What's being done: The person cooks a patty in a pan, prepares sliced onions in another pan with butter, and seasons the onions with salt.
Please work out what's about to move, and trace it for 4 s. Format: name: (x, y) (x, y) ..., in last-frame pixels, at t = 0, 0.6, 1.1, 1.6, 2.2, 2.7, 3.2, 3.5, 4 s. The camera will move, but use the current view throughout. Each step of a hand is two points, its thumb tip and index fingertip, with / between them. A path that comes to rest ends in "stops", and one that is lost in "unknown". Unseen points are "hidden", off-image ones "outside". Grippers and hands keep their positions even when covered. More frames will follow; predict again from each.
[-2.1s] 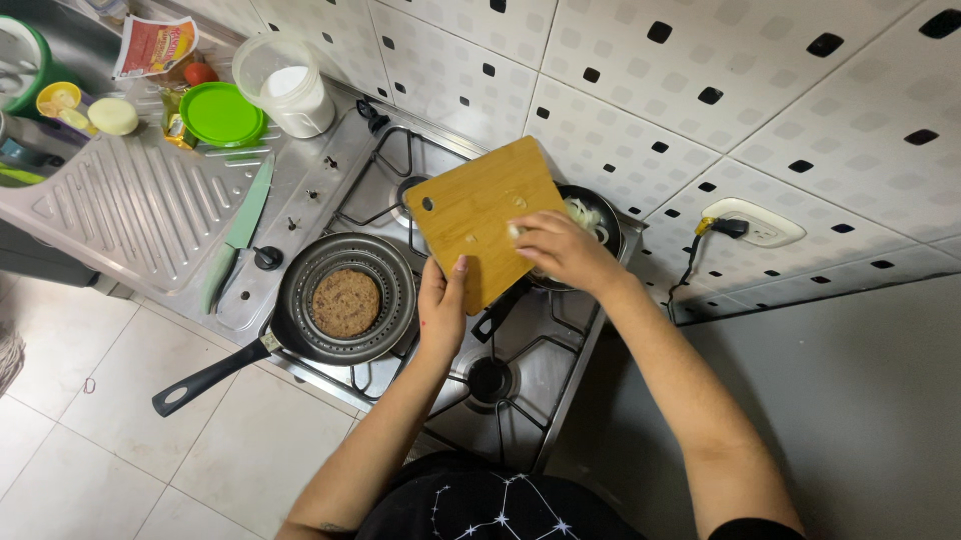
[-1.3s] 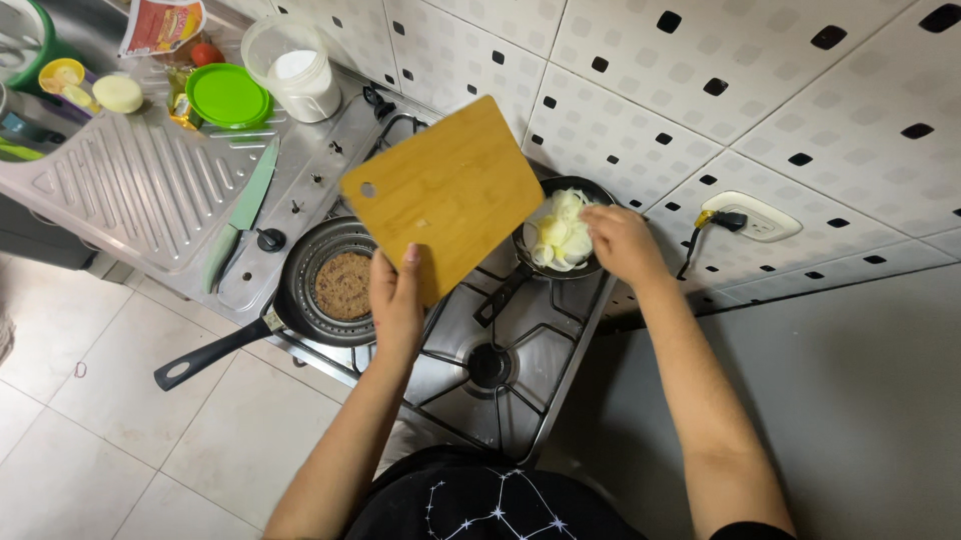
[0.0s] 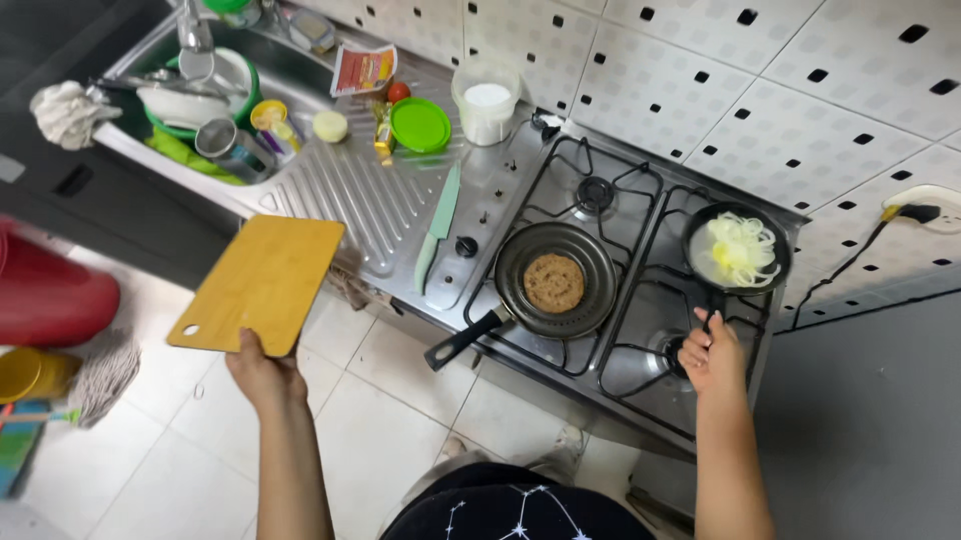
wooden cutting board: (260, 283) (321, 223) (335, 210) (335, 210) (335, 210) (344, 214) (283, 65) (294, 55) (295, 72)
small black frying pan with sliced onions: (736, 251) (754, 246) (739, 230) (739, 230) (739, 230) hidden hidden hidden hidden
left hand: (238, 329)/(228, 323) (299, 256)/(296, 266) (309, 265)/(323, 277) (321, 382)/(334, 388) (187, 398)/(200, 398) (274, 266)/(284, 273) (184, 230)/(200, 243) (158, 181)/(171, 195) (129, 156)/(140, 172)
right hand: (717, 312)/(700, 312) (733, 305)/(716, 307) (751, 319)/(705, 324) (611, 327)/(609, 329) (357, 316)/(346, 326) (344, 265)/(345, 276) (297, 92)/(299, 111) (298, 42)/(305, 54) (306, 62)/(317, 48)

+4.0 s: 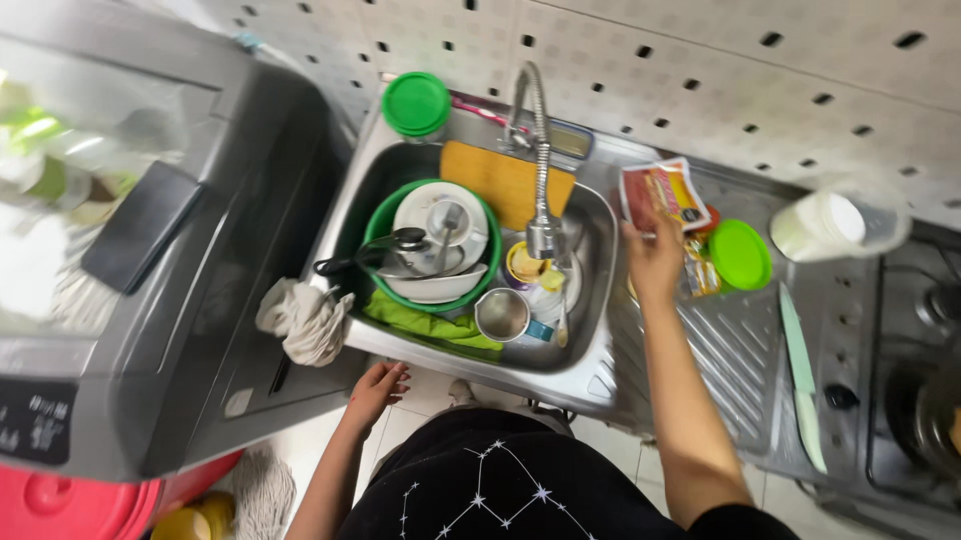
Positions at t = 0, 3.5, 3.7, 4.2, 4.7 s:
white-handled fork: hidden hidden (609, 461) outside outside
dark cabinet door: hidden hidden outside (682, 519) (703, 495)
left hand: (403, 364)/(405, 371) (600, 401)/(603, 396) (585, 453)/(591, 453) outside outside

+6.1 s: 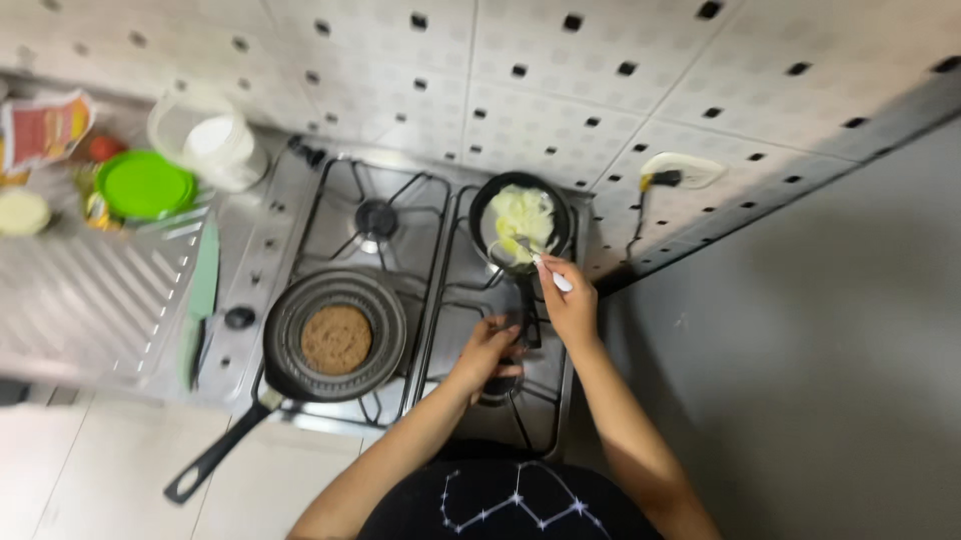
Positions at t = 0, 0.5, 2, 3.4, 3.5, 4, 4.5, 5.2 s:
white-handled fork: (545, 266) (570, 259) (533, 271) (534, 257) (548, 269) (548, 238) (529, 261) (534, 242)
left hand: (518, 331)/(507, 327) (531, 314)/(525, 315) (483, 320)/(472, 291) stops
right hand: (541, 274)/(546, 271) (565, 263)/(569, 265) (537, 272)/(541, 271) (536, 258)/(539, 256) (548, 268)/(552, 268) (546, 245)/(549, 243) (533, 265)/(534, 261) (530, 243)/(535, 240)

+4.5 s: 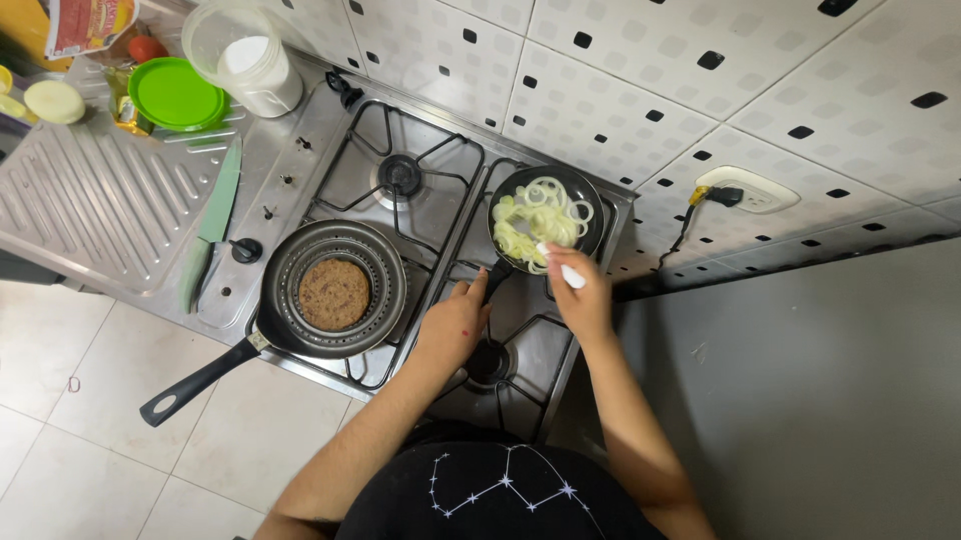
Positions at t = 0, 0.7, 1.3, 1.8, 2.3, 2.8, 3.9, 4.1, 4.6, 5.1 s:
white-handled fork: (548, 253) (558, 235) (556, 242) (570, 244) (587, 239) (585, 245) (550, 265) (583, 270) (554, 269) (573, 249)
right hand: (551, 259)/(553, 255) (554, 235)/(560, 232) (553, 243)/(558, 240) (569, 246)/(572, 245) (582, 238)/(585, 238) (586, 249)/(592, 248) (551, 271)/(555, 268) (579, 268)/(579, 269) (556, 270)/(562, 269) (572, 249)/(575, 251)

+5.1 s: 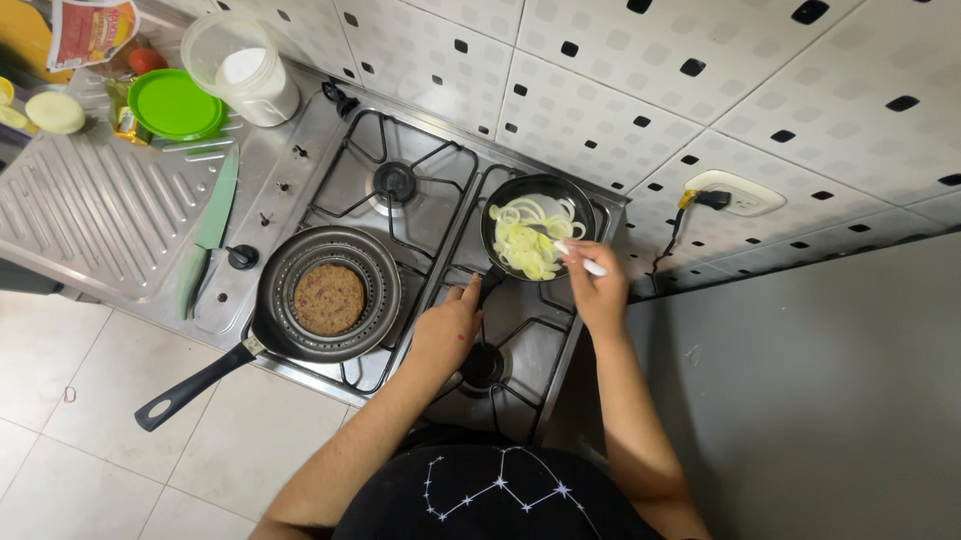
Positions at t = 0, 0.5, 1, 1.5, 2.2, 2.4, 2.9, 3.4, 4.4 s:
white-handled fork: (566, 251) (587, 256) (623, 251) (576, 218) (584, 239) (593, 239) (595, 233) (560, 219) (590, 233)
right hand: (565, 251)/(567, 253) (592, 255)/(593, 258) (648, 254)/(632, 251) (617, 201)/(593, 210) (610, 214)/(589, 228) (626, 212)/(606, 226) (623, 216)/(604, 225) (589, 206)/(580, 213) (607, 211)/(597, 224)

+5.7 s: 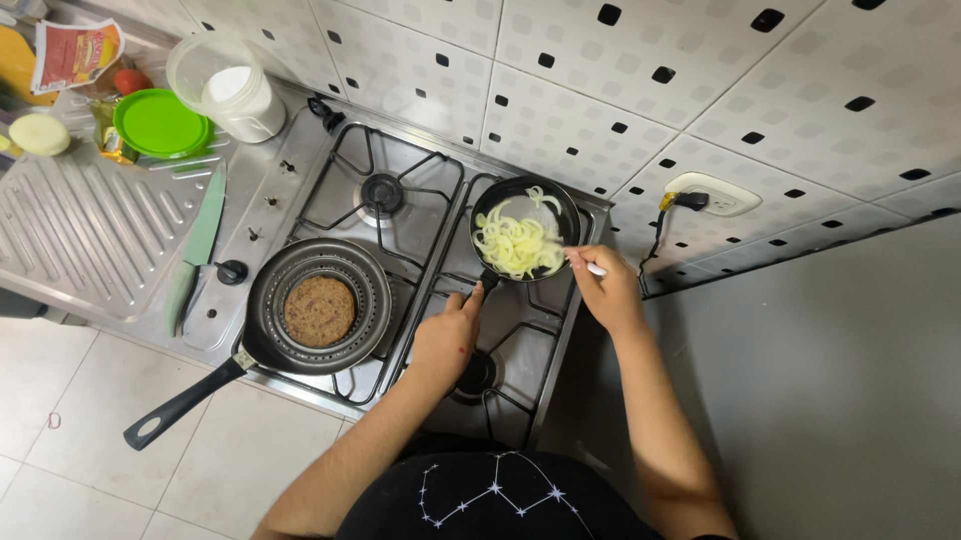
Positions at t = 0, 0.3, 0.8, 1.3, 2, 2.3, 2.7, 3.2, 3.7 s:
white-handled fork: (577, 258) (547, 238) (571, 232) (570, 235) (574, 245) (581, 244) (573, 274) (578, 278) (415, 372)
left hand: (474, 321)/(480, 287) (474, 320)/(478, 287) (475, 320)/(481, 287) (476, 321)/(481, 287) (478, 321)/(482, 287) (477, 324)/(482, 288) (477, 338)/(485, 288) (463, 366)/(447, 318) (397, 427)/(423, 415)
right hand: (571, 256)/(573, 262) (552, 241)/(553, 243) (574, 233)/(573, 234) (581, 233)/(576, 235) (603, 237)/(596, 240) (600, 240)/(593, 246) (589, 260)/(583, 269) (584, 278)/(581, 276) (428, 441)/(432, 416)

